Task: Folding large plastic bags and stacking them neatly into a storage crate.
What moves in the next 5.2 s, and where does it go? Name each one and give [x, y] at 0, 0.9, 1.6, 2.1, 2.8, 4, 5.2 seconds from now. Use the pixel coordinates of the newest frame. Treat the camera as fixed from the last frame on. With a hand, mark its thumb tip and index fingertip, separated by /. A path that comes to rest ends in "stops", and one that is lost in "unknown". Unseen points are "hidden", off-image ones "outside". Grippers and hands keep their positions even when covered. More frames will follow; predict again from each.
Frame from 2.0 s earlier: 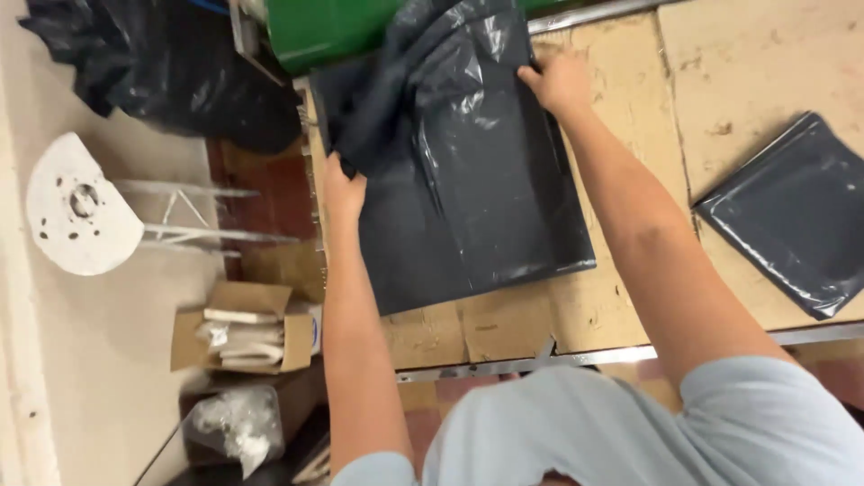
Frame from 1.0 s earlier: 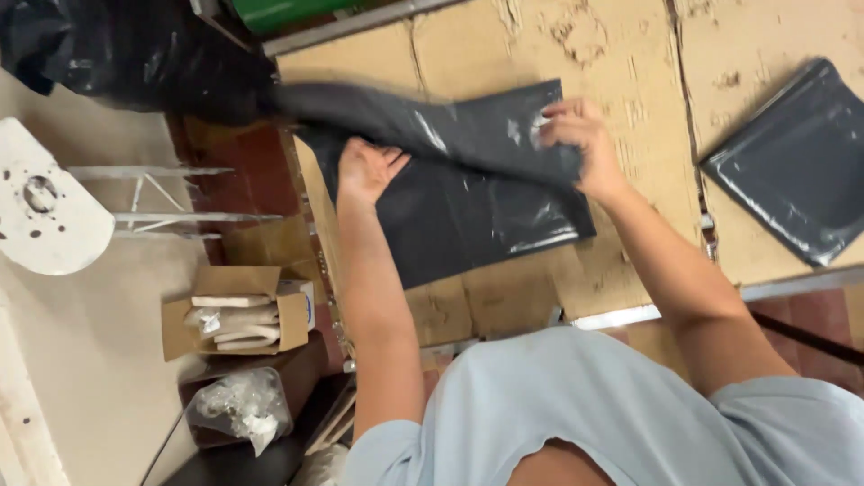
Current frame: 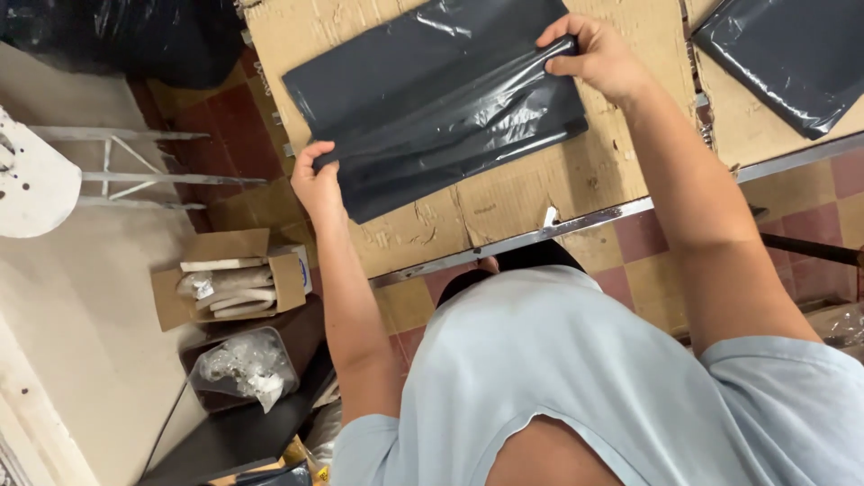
black plastic bag: [435, 108] [444, 113] [449, 106] [446, 98] [463, 118] [839, 17] [853, 6]
left hand: [333, 166]/[330, 145] [457, 140]/[445, 106] [404, 96]/[367, 60] [401, 215]/[395, 206] [391, 144]/[386, 158] outside [832, 31]/outside
right hand: [548, 63]/[542, 41] [435, 143]/[438, 103] [456, 76]/[468, 20] [444, 215]/[425, 180] [519, 139]/[516, 142] outside [805, 79]/[838, 20]

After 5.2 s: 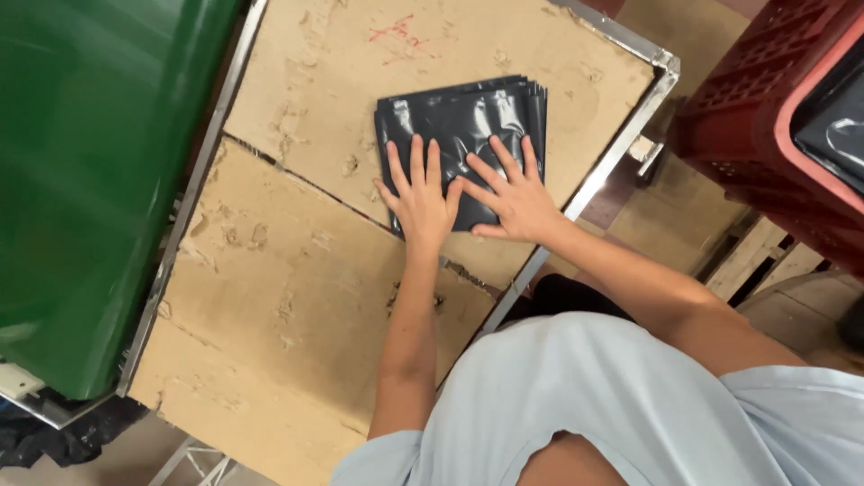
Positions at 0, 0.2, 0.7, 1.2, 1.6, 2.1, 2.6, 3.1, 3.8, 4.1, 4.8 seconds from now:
black plastic bag: [462, 151] [462, 149] [472, 158] outside outside outside outside outside hidden hidden hidden
left hand: [463, 178]/[434, 142] [416, 157]/[388, 143] [413, 122]/[392, 99] outside outside outside outside [639, 362]/[633, 350] [294, 378]/[300, 364] [221, 338]/[235, 321] [126, 360]/[142, 316]
right hand: [467, 235]/[453, 179] [471, 238]/[457, 182] [535, 216]/[545, 156] outside outside outside outside [719, 321]/[703, 299] [373, 194]/[368, 189] [315, 138]/[314, 141] [191, 72]/[214, 78]

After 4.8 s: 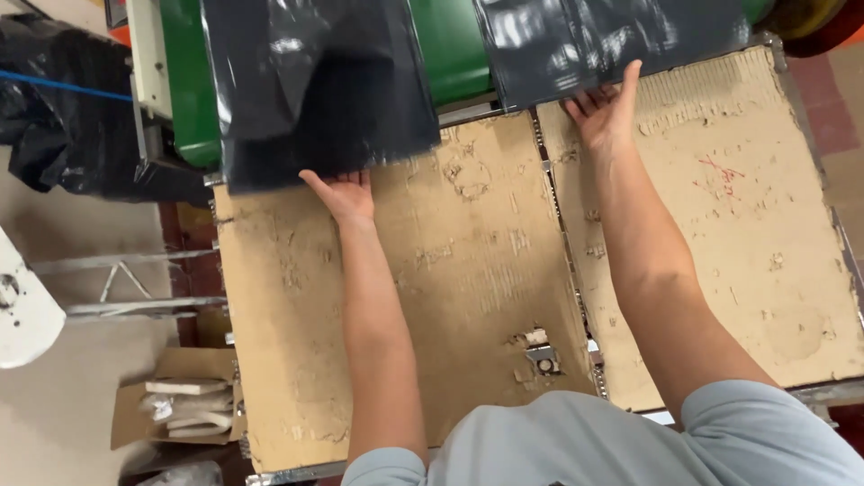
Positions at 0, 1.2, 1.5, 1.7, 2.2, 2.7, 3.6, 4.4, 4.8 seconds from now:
black plastic bag: [324, 84] [380, 399] [383, 388] [381, 418] [390, 410] [395, 409] outside [372, 252] [376, 238]
black plastic bag: [610, 43] [677, 252] stops
left hand: [303, 173]/[332, 152] outside outside [475, 471]/[436, 436] [336, 469]/[332, 471] [325, 450]/[325, 445] outside [281, 268]/[262, 253] [359, 263]/[354, 247]
right hand: [637, 63]/[598, 72] [500, 423]/[486, 410] [478, 434]/[493, 413] [497, 455]/[520, 426] [488, 429]/[501, 429] [511, 440]/[516, 447] outside [435, 146]/[462, 142] [430, 137]/[439, 95]

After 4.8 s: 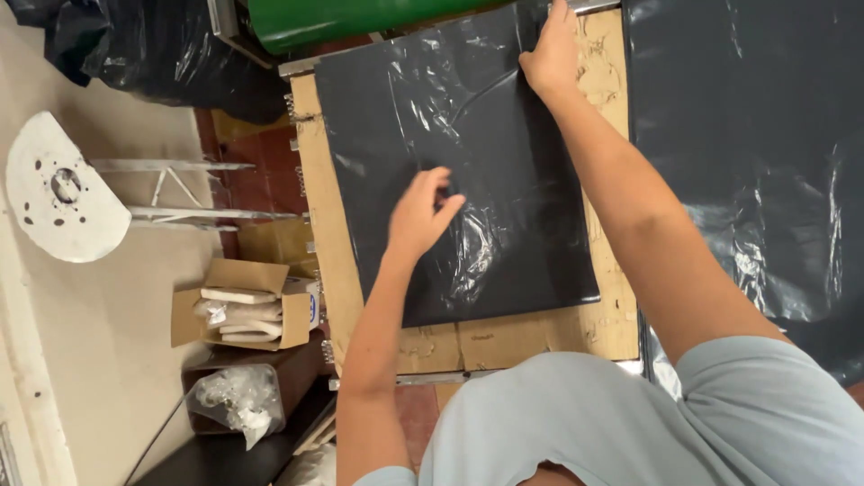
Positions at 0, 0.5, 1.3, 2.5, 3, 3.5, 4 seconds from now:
black plastic bag: [456, 169] [460, 228] [465, 248] [504, 272] [449, 261] [447, 287] [447, 287]
black plastic bag: [756, 169] [756, 169] [756, 169] [756, 169] [756, 169] [682, 165] [652, 251]
left hand: [450, 194]/[442, 176] [423, 198]/[404, 163] [461, 230]/[440, 192] [418, 243]/[440, 263] [398, 264]/[381, 260] [657, 363]/[726, 352] outside
right hand: [530, 57]/[551, 3] [560, 224]/[555, 232] [460, 221]/[471, 180] [524, 334]/[521, 341] [606, 377]/[579, 371] [716, 374]/[732, 361] outside

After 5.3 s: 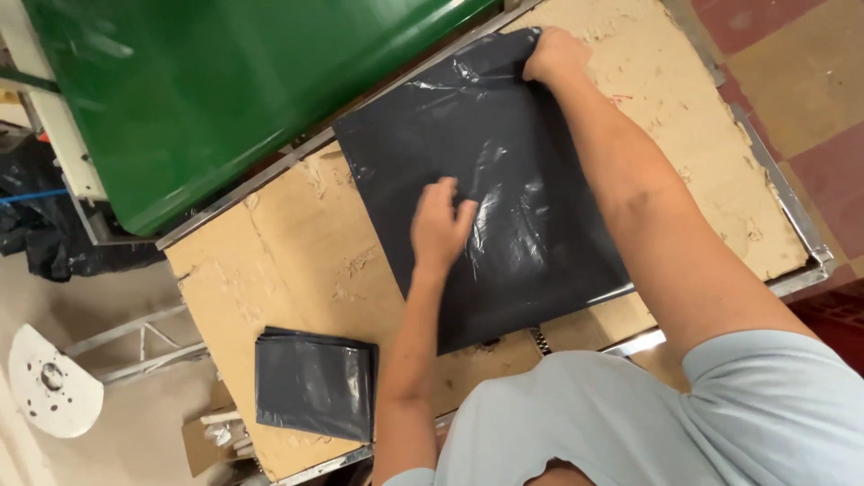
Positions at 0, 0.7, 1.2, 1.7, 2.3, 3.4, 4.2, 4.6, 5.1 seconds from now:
black plastic bag: [493, 196] [498, 254] [508, 263] [513, 249] [512, 254] [541, 256] [306, 369] [282, 379] [311, 368]
left hand: [465, 203]/[450, 183] [356, 232]/[400, 213] [439, 249]/[412, 231] [464, 290]/[427, 263] [464, 354]/[458, 345] [477, 257]/[460, 248] [254, 374]/[244, 377] [280, 375]/[237, 368] [277, 343]/[253, 340]
right hand: [523, 78]/[548, 46] [599, 248]/[597, 249] [538, 249]/[521, 219] [530, 224]/[550, 180] [515, 344]/[509, 310] [574, 291]/[578, 286] [346, 380]/[351, 371] [324, 425]/[303, 394] [316, 447]/[300, 401]

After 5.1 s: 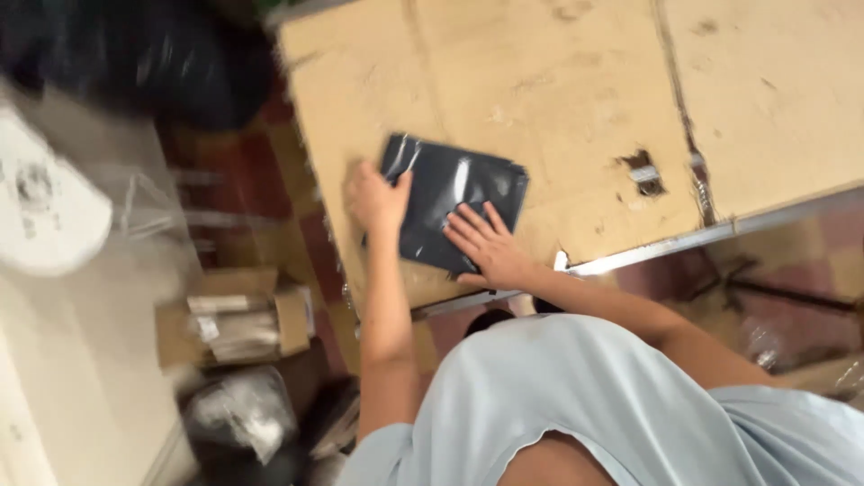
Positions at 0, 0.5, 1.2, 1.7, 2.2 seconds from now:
black plastic bag: [448, 205] [561, 239] outside outside outside
left hand: [409, 174]/[377, 167] [559, 225]/[552, 219] outside outside outside
right hand: [454, 283]/[446, 229] [599, 253]/[630, 183] outside outside outside

